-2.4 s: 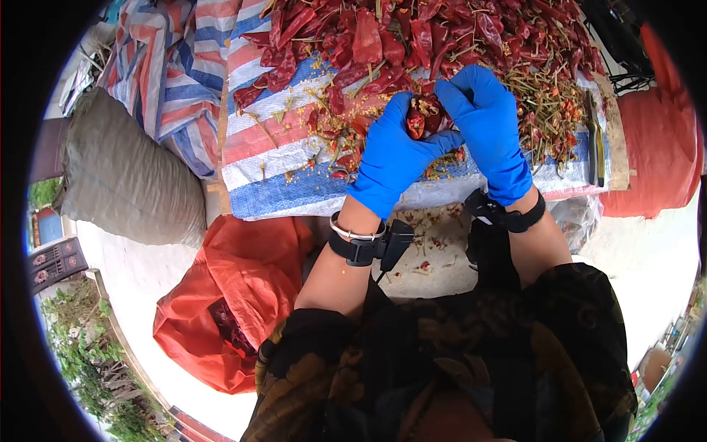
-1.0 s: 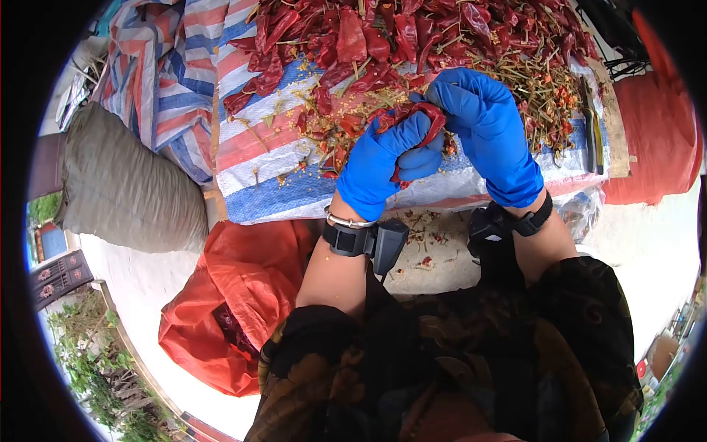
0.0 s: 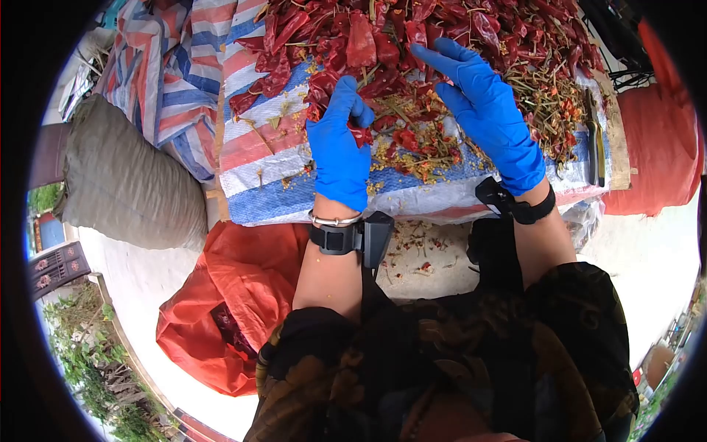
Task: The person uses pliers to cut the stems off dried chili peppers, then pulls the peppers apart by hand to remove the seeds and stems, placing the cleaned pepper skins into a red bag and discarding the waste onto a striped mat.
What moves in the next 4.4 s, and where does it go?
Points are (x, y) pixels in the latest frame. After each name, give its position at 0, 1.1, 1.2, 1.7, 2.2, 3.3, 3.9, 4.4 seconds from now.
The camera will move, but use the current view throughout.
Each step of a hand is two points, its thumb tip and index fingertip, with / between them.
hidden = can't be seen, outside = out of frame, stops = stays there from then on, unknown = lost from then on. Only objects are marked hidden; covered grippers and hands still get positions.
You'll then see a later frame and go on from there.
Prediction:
bunch of dried red chili peppers: (329, 102) (343, 98) (344, 95) (337, 90) (353, 84) (392, 107) (402, 111) (393, 110)
dried red chili pepper: (416, 39) (382, 77) hidden hidden hidden hidden hidden hidden
left hand: (344, 85)/(350, 94) (368, 85)/(371, 74) (368, 85)/(378, 73) (361, 82)/(362, 74) (387, 87)/(382, 73) (421, 118)/(407, 93) (437, 121)/(427, 102) (420, 116)/(421, 108)
right hand: (442, 87)/(426, 55) (444, 106)/(427, 86) (418, 134)/(401, 115) (416, 76)/(412, 54) (407, 132)/(390, 100) (437, 85)/(427, 87) (441, 90)/(437, 94) (492, 62)/(478, 55)

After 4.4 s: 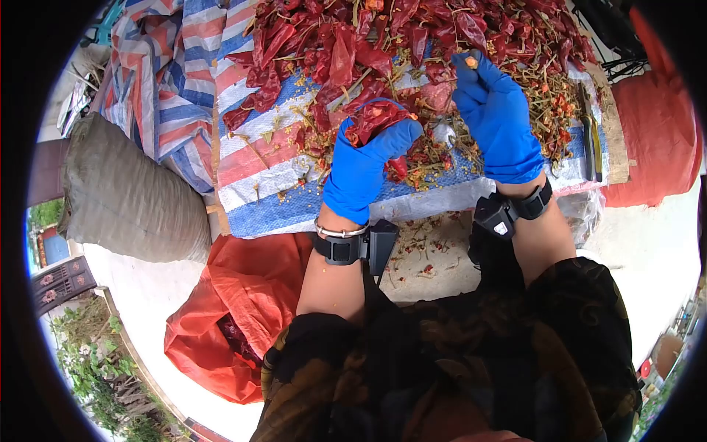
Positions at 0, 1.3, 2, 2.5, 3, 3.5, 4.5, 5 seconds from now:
bunch of dried red chili peppers: (378, 122) (331, 109) (382, 125) (361, 124) (310, 122) (329, 119) (373, 135) (324, 119)
left hand: (405, 126)/(406, 118) (367, 107)/(354, 86) (421, 141)/(395, 109) (406, 132)/(385, 105) (337, 111)/(331, 99) (369, 117)/(355, 95) (406, 142)/(395, 119) (342, 111)/(352, 99)
right hand: (477, 64)/(463, 58) (399, 140)/(381, 114) (410, 110)/(410, 101) (443, 84)/(427, 87) (460, 90)/(441, 67) (431, 88)/(426, 79) (431, 94)/(403, 101) (479, 88)/(472, 64)

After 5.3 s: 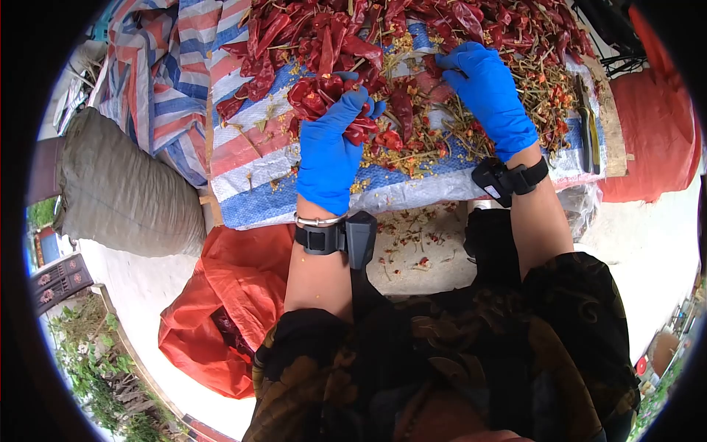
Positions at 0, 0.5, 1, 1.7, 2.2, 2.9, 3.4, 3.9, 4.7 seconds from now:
bunch of dried red chili peppers: (326, 102) (331, 105) (336, 107) (375, 115) (291, 119) (302, 114) (332, 103) (315, 112) (334, 107)
left hand: (344, 93)/(347, 78) (365, 98)/(355, 81) (384, 120)/(372, 95) (418, 124)/(403, 102) (307, 97)/(314, 98) (314, 98)/(322, 81) (362, 104)/(363, 87) (334, 98)/(340, 88) (377, 112)/(366, 90)
right hand: (449, 75)/(442, 49) (453, 64)/(441, 46) (398, 104)/(394, 91) (420, 85)/(411, 87) (459, 66)/(450, 36) (410, 90)/(400, 78) (412, 90)/(403, 64) (429, 99)/(405, 79) (415, 102)/(406, 79)

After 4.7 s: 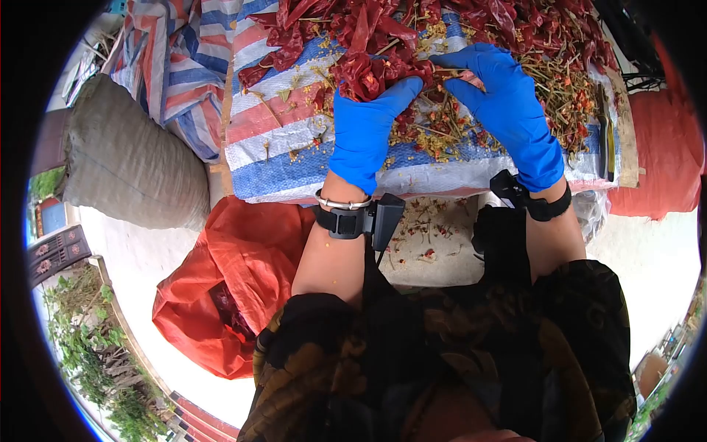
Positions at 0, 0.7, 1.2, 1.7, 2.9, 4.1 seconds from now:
bunch of dried red chili peppers: (370, 80) (403, 85) (317, 83) (307, 83) (343, 82) (390, 92)
dried red chili pepper: hidden hidden (391, 59) (391, 59) (402, 59) (435, 92)
left hand: (414, 89)/(403, 66) (440, 106)/(431, 74) (313, 64)/(322, 51) (299, 67)/(303, 58) (364, 77)/(362, 61) (426, 107)/(424, 75)
right hand: (451, 85)/(445, 62) (452, 74)/(451, 75) (483, 59)/(481, 20) (429, 79)/(413, 60) (431, 80)/(431, 63) (464, 68)/(452, 75)

